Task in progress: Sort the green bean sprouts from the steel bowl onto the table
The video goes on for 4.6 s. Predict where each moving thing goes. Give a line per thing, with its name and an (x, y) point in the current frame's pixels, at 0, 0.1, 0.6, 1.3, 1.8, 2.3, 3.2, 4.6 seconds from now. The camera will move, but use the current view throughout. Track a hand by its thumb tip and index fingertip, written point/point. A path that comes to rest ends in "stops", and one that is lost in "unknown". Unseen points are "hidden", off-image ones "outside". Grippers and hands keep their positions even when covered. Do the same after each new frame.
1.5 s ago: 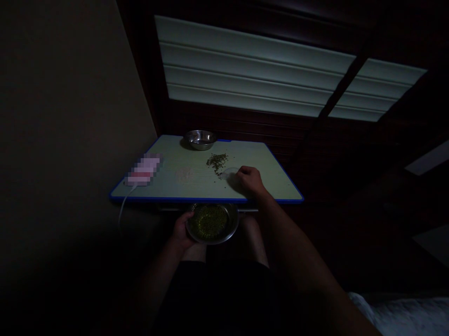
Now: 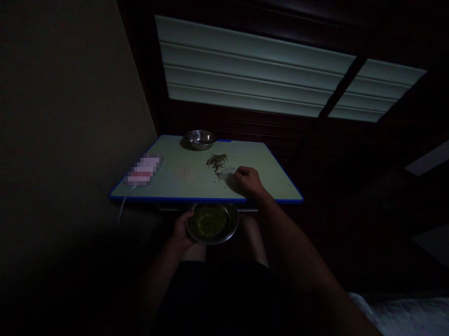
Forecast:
clear plastic spoon: (229, 173) (229, 173) (228, 173) (223, 177) (217, 185) (214, 190) (220, 173) (226, 175)
right hand: (236, 176)/(235, 179) (235, 176)/(235, 179) (235, 176)/(235, 179) (232, 178)/(232, 182) (226, 185)/(229, 187) (225, 191)/(226, 193) (230, 176)/(231, 178) (231, 176)/(231, 178)

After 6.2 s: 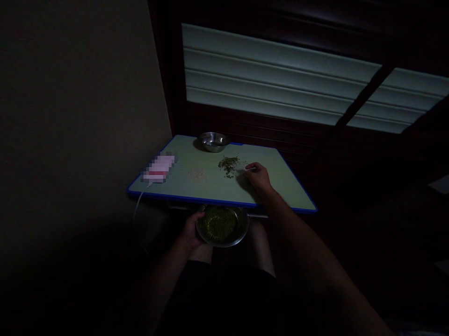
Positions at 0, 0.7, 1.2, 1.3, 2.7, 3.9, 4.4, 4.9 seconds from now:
clear plastic spoon: (240, 171) (241, 169) (241, 170) (240, 171) (241, 173) (242, 174) (240, 181) (241, 177)
right hand: (245, 174)/(245, 169) (248, 172)/(245, 171) (247, 171)/(246, 172) (247, 172)/(245, 173) (248, 172)/(245, 174) (250, 174)/(248, 175) (248, 181)/(246, 183) (249, 178)/(247, 181)

